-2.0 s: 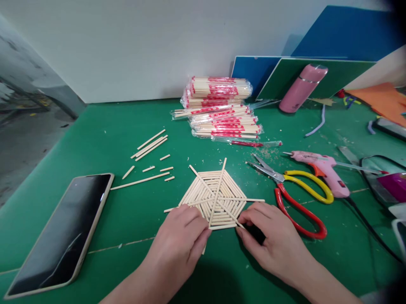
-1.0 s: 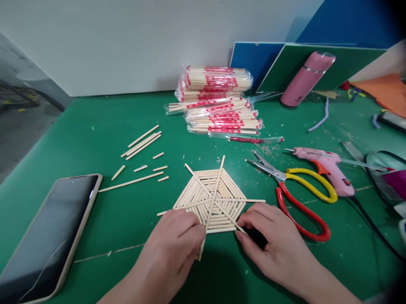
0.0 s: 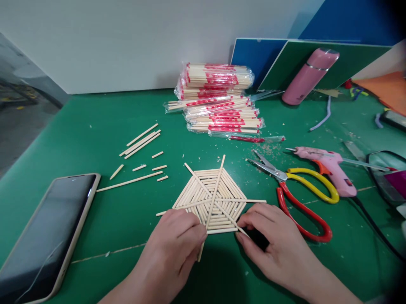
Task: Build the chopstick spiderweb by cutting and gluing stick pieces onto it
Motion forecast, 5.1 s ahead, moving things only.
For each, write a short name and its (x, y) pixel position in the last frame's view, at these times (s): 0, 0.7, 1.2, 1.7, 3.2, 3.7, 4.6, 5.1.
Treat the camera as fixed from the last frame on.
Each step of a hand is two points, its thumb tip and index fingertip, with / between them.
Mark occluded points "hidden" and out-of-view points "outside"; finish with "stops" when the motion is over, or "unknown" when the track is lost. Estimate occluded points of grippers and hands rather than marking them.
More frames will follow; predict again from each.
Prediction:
scissors with red and yellow handles: (291, 186) (291, 186) (291, 186) (291, 186) (287, 185) (310, 176) (255, 214) (252, 208)
wooden chopstick piece: hidden hidden hidden hidden hidden hidden (225, 142) (235, 159)
left hand: (200, 234)/(207, 244) (200, 234)/(205, 247) (200, 235)/(203, 250) (202, 235)/(209, 243) (201, 234)/(207, 240) (199, 237)/(206, 240) (209, 165)/(210, 166) (216, 175)/(220, 178)
right hand: (244, 233)/(239, 232) (243, 232)/(239, 232) (243, 231)/(239, 233) (244, 232)/(240, 233) (306, 185)/(302, 179) (333, 185)/(330, 174) (269, 260)/(251, 205) (267, 251)/(251, 213)

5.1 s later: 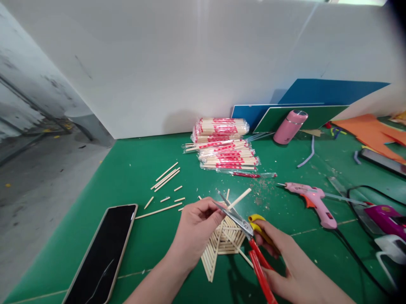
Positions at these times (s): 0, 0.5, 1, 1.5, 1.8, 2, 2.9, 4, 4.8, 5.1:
scissors with red and yellow handles: (251, 234) (252, 234) (254, 235) (253, 236) (254, 238) (254, 239) (252, 243) (252, 245) stops
wooden chopstick piece: (237, 201) (239, 205) (242, 208) (244, 209) (246, 211) (244, 208) (245, 209) (244, 206) (245, 209) (247, 210)
left hand: (227, 211)/(229, 213) (229, 213)/(231, 214) (229, 215)/(231, 216) (229, 216)/(238, 223) (229, 220)/(238, 229) (229, 217)/(238, 227) (229, 217)/(236, 229) (227, 215)/(233, 230) (227, 221)/(235, 235) (228, 223)/(235, 236)
right hand: (260, 264)/(250, 237) (265, 264)/(253, 241) (263, 262)/(254, 245) (260, 264)/(250, 229) (254, 276)/(247, 230) (254, 278)/(248, 238) (246, 278)/(240, 241) (242, 270)/(237, 237) (245, 272)/(238, 236) (248, 280)/(237, 235)

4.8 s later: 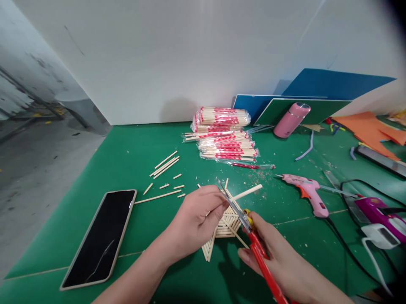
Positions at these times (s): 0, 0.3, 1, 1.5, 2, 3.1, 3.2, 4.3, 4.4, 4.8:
left hand: (226, 204)/(234, 218) (227, 207)/(234, 219) (228, 204)/(235, 218) (228, 204)/(235, 218) (232, 214)/(234, 226) (229, 214)/(234, 224) (229, 215)/(235, 225) (232, 205)/(238, 218) (231, 206)/(238, 219) (231, 209)/(235, 224)
right hand: (242, 252)/(236, 221) (244, 259)/(234, 219) (240, 249)/(235, 221) (238, 251)/(236, 223) (244, 256)/(239, 229) (244, 259)/(237, 228) (243, 258)/(237, 226) (244, 247)/(241, 224) (244, 247)/(241, 225) (248, 254)/(240, 229)

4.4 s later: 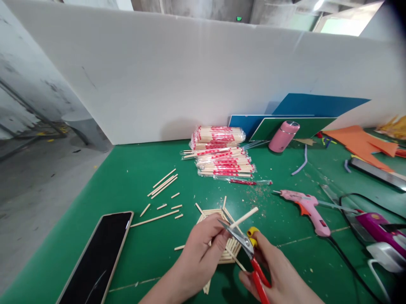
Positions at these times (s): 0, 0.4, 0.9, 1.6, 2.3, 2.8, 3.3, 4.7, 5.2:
scissors with red and yellow handles: (250, 251) (253, 256) (251, 252) (253, 256) (255, 260) (279, 245) (282, 229) stops
wooden chopstick piece: (242, 220) (244, 221) (243, 219) (244, 222) (247, 223) (203, 189) (237, 248) hidden hidden
left hand: (229, 230)/(236, 244) (229, 233)/(233, 250) (230, 232)/(238, 243) (234, 235)/(231, 250) (233, 237)/(239, 252) (199, 208)/(204, 221) (222, 256)/(224, 267) (215, 256)/(219, 261) (214, 250)/(215, 259)
right hand: (245, 276)/(241, 249) (249, 283)/(240, 253) (245, 280)/(241, 252) (249, 280)/(241, 253) (250, 282)/(242, 261) (270, 257)/(272, 238) (250, 258)/(238, 237) (235, 251)/(239, 261) (230, 245)/(234, 256)

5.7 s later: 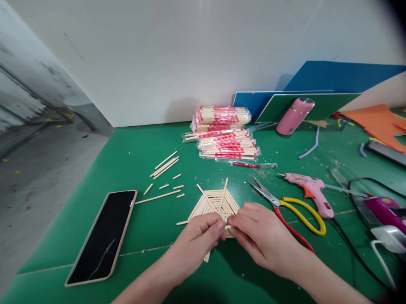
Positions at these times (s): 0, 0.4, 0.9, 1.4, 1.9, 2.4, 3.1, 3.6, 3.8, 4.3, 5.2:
scissors with red and yellow handles: (283, 209) (283, 209) (283, 209) (282, 209) (264, 220) (254, 226) (239, 236) (241, 241) (242, 245) (248, 254) (253, 255)
wooden chopstick piece: (227, 227) (231, 231) (228, 225) (225, 206) (218, 194) (217, 196) (222, 202) (229, 209) (232, 213) (239, 220) (240, 224)
left hand: (227, 221)/(222, 244) (229, 225)/(224, 248) (228, 230)/(232, 242) (214, 218)/(218, 222) (209, 207)/(214, 214) (206, 207)/(212, 220) (214, 215)/(219, 218) (214, 223)/(221, 234) (215, 229)/(223, 237) (218, 241)/(226, 249) (227, 237)/(232, 253)
right hand: (234, 231)/(232, 236) (233, 235)/(231, 245) (237, 226)/(230, 228) (297, 215)/(295, 211) (287, 240)/(272, 218) unknown

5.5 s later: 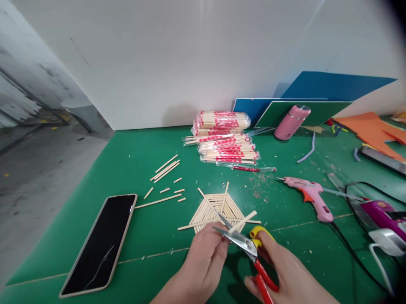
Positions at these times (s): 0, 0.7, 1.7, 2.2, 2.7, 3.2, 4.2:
scissors with red and yellow handles: (254, 253) (257, 260) (257, 256) (255, 253) (254, 250) (256, 250) (255, 255)
left hand: (228, 241)/(239, 241) (233, 245)/(227, 258) (232, 237)/(233, 251) (231, 237)/(235, 249) (227, 236)/(232, 252) stops
right hand: (253, 281)/(248, 248) (256, 290)/(247, 255) (258, 283)/(253, 258) (257, 279)/(251, 254) (254, 282)/(247, 239) (256, 290)/(252, 235) (256, 279)/(245, 244)

